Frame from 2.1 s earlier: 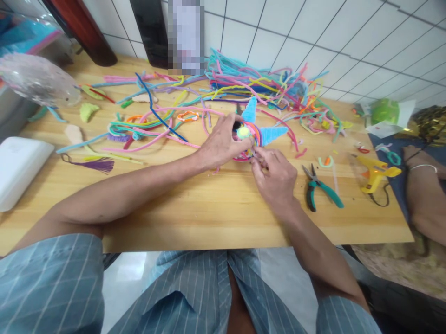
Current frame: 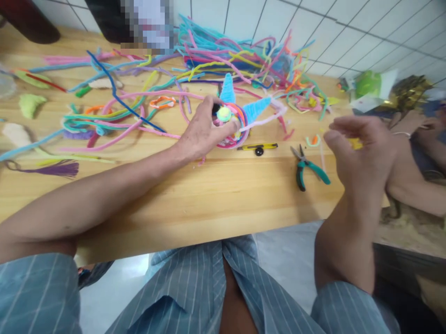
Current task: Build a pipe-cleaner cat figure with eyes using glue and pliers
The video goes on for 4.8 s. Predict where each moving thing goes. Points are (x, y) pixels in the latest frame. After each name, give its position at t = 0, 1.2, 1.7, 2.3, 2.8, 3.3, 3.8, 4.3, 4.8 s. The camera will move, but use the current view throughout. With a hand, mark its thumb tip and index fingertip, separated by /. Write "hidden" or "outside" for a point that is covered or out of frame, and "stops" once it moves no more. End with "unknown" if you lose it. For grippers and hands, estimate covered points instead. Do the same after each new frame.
multicolored pipe-cleaner cat figure with blue ears: (230, 121) (240, 120) (241, 126) (245, 132) (247, 136) (248, 137) (240, 124) stops
teal-handled pliers: (305, 166) (318, 173) (275, 159) (265, 157) (263, 160) (264, 160) (290, 161) (302, 160) (307, 164)
light pink pipe-cleaner piece: (272, 113) (293, 102) (294, 111) (300, 120) (302, 122) (302, 127) (263, 170) stops
left hand: (238, 125)/(226, 109) (244, 113)/(233, 104) (245, 119)/(234, 109) (253, 130)/(238, 115) (255, 134)/(241, 120) (251, 137)/(241, 122) (243, 120)/(230, 107) (243, 124)/(228, 107) (245, 131)/(231, 110)
right hand: (322, 135)/(332, 125) (307, 189)/(310, 171) (269, 175)/(286, 148) (259, 172)/(276, 145) (256, 173)/(275, 147) (258, 168)/(271, 153) (277, 170)/(289, 152) (295, 162)/(305, 156) (249, 162)/(246, 139)

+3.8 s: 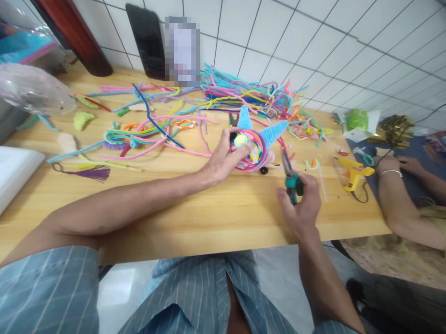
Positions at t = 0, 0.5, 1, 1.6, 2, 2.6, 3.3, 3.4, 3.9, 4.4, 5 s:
teal-handled pliers: (291, 180) (302, 180) (306, 183) (306, 183) (306, 183) (306, 183) (302, 183) (303, 182) (301, 153) stops
left hand: (252, 144)/(241, 132) (252, 147)/(240, 132) (254, 152)/(242, 134) (252, 152)/(241, 136) (258, 160)/(244, 136) (255, 157)/(242, 139) (250, 153)/(237, 135) (250, 152)/(237, 135) (249, 150)/(236, 134) (252, 150)/(237, 134) (254, 154)/(238, 132)
right hand: (280, 188)/(290, 172) (296, 182)/(305, 177) (256, 179)/(255, 159) (254, 176)/(252, 159) (257, 175)/(256, 159) (252, 178)/(250, 161) (294, 189)/(304, 180) (296, 188)/(304, 180) (297, 157)/(303, 153) (263, 160)/(277, 138) (247, 153)/(259, 140)

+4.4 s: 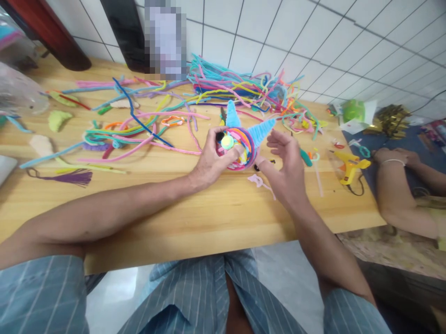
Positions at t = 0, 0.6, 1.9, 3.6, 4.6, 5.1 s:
multicolored pipe-cleaner cat figure with blue ears: (236, 146) (238, 143) (237, 146) (238, 165) stops
yellow hot glue gun: (352, 165) (352, 165) (352, 165) (352, 165) (352, 165) (364, 162)
left hand: (244, 147)/(228, 130) (245, 151)/(228, 127) (245, 156)/(228, 130) (233, 192)/(241, 156) (236, 182)/(242, 159) (238, 181)/(242, 158)
right hand: (256, 157)/(270, 132) (239, 150)/(251, 135) (240, 157)/(247, 154) (231, 185)/(241, 152) (342, 169)/(366, 178) (343, 163)/(350, 170)

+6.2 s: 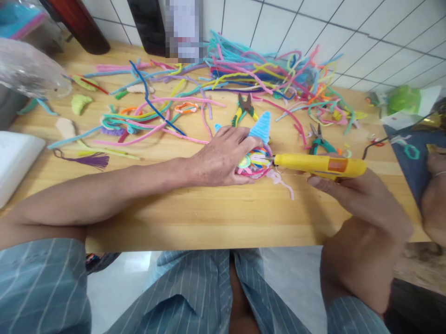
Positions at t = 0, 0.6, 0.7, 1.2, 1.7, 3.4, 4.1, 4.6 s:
yellow hot glue gun: (319, 165) (317, 167) (317, 167) (318, 167) (319, 169) (391, 170) stops
yellow and black utility knife: (287, 157) (287, 157) (287, 157) (287, 157) (287, 157) (287, 157) (285, 157) (302, 152)
right hand: (305, 179)/(302, 175) (304, 179)/(304, 176) (304, 179)/(304, 175) (304, 178)/(305, 177) (305, 179)/(306, 178) (375, 180)/(393, 174) (279, 159)/(273, 156) (305, 163)/(308, 154)

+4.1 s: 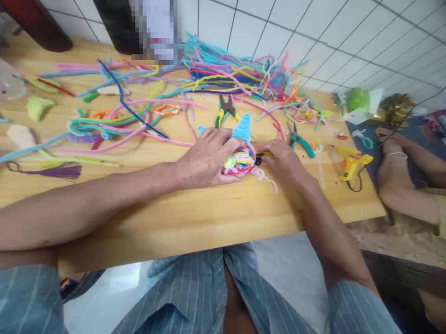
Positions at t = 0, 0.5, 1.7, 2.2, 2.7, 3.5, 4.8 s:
yellow and black utility knife: (266, 154) (279, 148) (266, 161) stops
right hand: (261, 156)/(256, 154) (283, 158)/(285, 150) (267, 164)/(263, 161) (266, 165)/(262, 160) (265, 166)/(261, 161) (265, 167)/(262, 165) (266, 169)/(262, 165)

